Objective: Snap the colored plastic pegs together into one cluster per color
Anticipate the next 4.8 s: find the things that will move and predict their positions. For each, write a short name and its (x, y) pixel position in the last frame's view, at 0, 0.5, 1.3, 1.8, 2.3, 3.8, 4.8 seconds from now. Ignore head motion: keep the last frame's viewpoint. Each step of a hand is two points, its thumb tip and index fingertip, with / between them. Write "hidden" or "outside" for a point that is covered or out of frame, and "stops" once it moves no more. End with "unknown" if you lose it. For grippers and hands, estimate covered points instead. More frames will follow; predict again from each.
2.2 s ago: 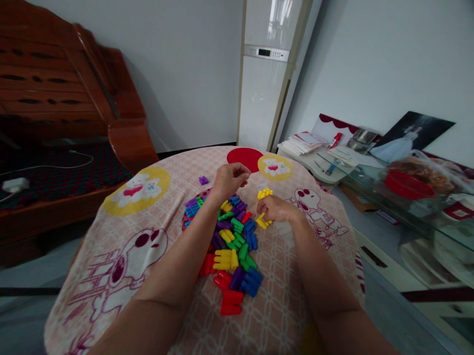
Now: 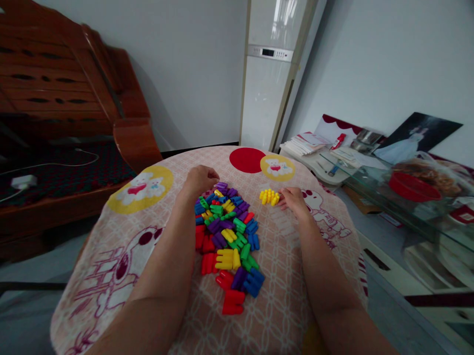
yellow peg piece: hidden (222, 189) (270, 198) (276, 206) (275, 203) hidden hidden
left hand: (217, 183)/(218, 182) (222, 187)/(218, 186) (265, 194)/(267, 192) (263, 207)/(267, 210) (264, 213)/(272, 215) (254, 197)/(261, 194) (262, 214)/(264, 214)
right hand: (281, 191)/(276, 195) (280, 191)/(277, 195) (272, 193)/(270, 194) (279, 200)/(277, 204) (277, 200)/(274, 202) (281, 188)/(280, 193) (283, 190)/(282, 194)

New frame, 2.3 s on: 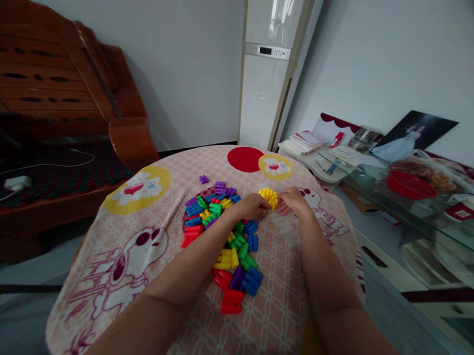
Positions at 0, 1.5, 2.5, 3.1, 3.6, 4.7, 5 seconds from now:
yellow peg piece: (226, 203) (226, 203) (226, 203) (226, 203) hidden (260, 199) (260, 199)
left hand: (263, 212)/(271, 214) (252, 196)/(259, 193) (260, 213)/(262, 213) (243, 198)/(247, 199) (228, 209)/(235, 198) (255, 205)/(256, 198) (257, 205)/(257, 196)
right hand: (275, 199)/(273, 201) (279, 187)/(278, 192) (281, 189)/(280, 193) (283, 189)/(281, 193) (283, 190)/(281, 194) stops

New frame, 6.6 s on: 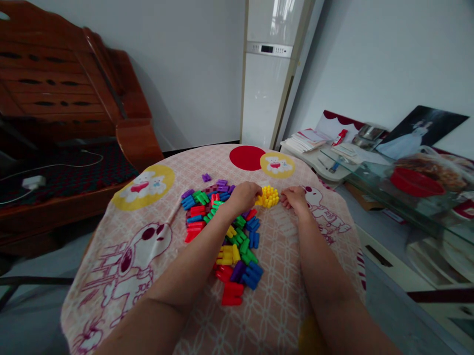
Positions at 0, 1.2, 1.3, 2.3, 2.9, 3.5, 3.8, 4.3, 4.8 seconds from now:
yellow peg piece: (230, 232) (230, 232) (230, 232) (231, 230) (250, 185) (256, 193) (256, 193) (258, 193) hidden
left hand: (254, 197)/(259, 196) (249, 202)/(254, 201) (245, 199)/(249, 199) (225, 231)/(233, 229) (247, 190)/(247, 189) (248, 193)/(252, 191) (238, 191)/(244, 187) (249, 196)/(256, 187) (226, 259)/(234, 250)

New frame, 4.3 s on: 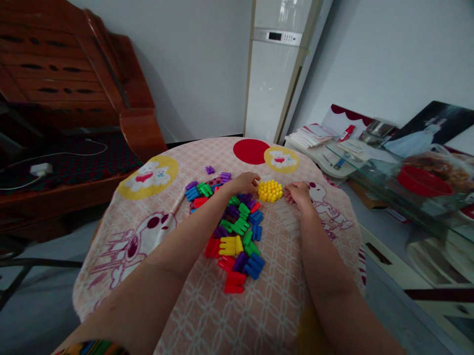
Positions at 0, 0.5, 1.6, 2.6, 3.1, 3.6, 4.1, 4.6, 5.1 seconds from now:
yellow peg piece: (227, 246) (231, 248) (269, 180) (267, 181) hidden hidden hidden hidden hidden
yellow peg piece: (239, 246) (239, 246) (239, 246) (239, 246) (239, 246) (239, 246) (233, 254) (253, 203) (251, 199)
left hand: (252, 190)/(260, 181) (229, 250)/(236, 242) (269, 185)/(270, 179) (263, 178)/(263, 177) (263, 175)/(266, 170) (238, 239)/(237, 241) (233, 250)/(233, 250) (255, 206)/(252, 203) (252, 204)/(254, 193)
right hand: (286, 187)/(285, 190) (286, 187)/(285, 190) (272, 176)/(274, 178) (288, 179)/(286, 183) (286, 182)/(285, 186) (286, 183)/(285, 187) (289, 173)/(287, 177) (254, 204)/(255, 200) (249, 207)/(251, 193)

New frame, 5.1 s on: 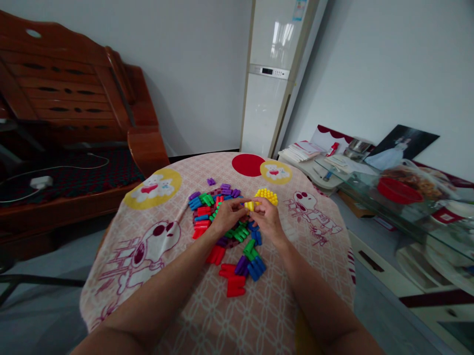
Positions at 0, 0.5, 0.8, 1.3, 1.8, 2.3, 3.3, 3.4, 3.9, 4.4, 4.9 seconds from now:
yellow peg piece: (250, 206) (278, 205) (276, 208) (272, 207) hidden hidden hidden hidden hidden hidden hidden
green peg piece: hidden hidden hidden (244, 218) (244, 218) (242, 219) (300, 201) stops
green peg piece: hidden hidden hidden (224, 208) (224, 208) (225, 205) (229, 202) (229, 202) (238, 201) (254, 210) (300, 199)
left hand: (252, 211)/(253, 202) (244, 209)/(247, 207) (244, 210)/(247, 208) (216, 189)/(217, 186) (220, 198)/(222, 195) (231, 208)/(231, 204) (231, 205)/(231, 202) (231, 205)/(232, 202) (241, 206)/(242, 199) (250, 212)/(251, 203) (243, 208)/(247, 201)
right hand: (249, 213)/(251, 201) (283, 201)/(282, 201) (280, 205)/(278, 205) (279, 203)/(277, 206) (273, 202)/(272, 208) (242, 226)/(242, 220) (302, 203)/(301, 201) (301, 203)/(299, 202) (292, 196)/(291, 191) (259, 208)/(256, 206) (299, 201)/(297, 201)

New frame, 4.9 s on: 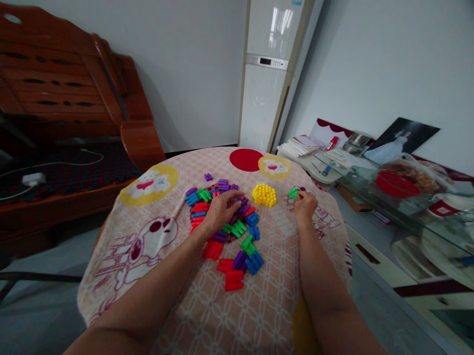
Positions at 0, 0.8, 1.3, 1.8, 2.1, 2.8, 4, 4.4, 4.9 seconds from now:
green peg piece: (204, 195) (205, 195) (219, 201) (250, 210) (292, 189) (300, 194) (300, 195) (300, 195) hidden
green peg piece: (238, 229) (238, 229) (238, 229) (238, 229) (238, 229) (238, 229) (244, 203) (266, 193) (301, 196)
left hand: (240, 203)/(244, 196) (204, 194)/(206, 190) (224, 203)/(225, 200) (247, 209)/(249, 203) (241, 201)/(244, 197) (237, 202)/(241, 198) (245, 206)/(241, 203) (245, 204)/(245, 199) (240, 200)/(241, 199)
right hand: (297, 196)/(295, 195) (286, 195)/(285, 199) (282, 195)/(281, 199) (250, 208)/(246, 205) (294, 191)/(295, 190) (304, 196)/(303, 195) (255, 206)/(253, 206) (270, 197)/(269, 198) (301, 198)/(302, 202)

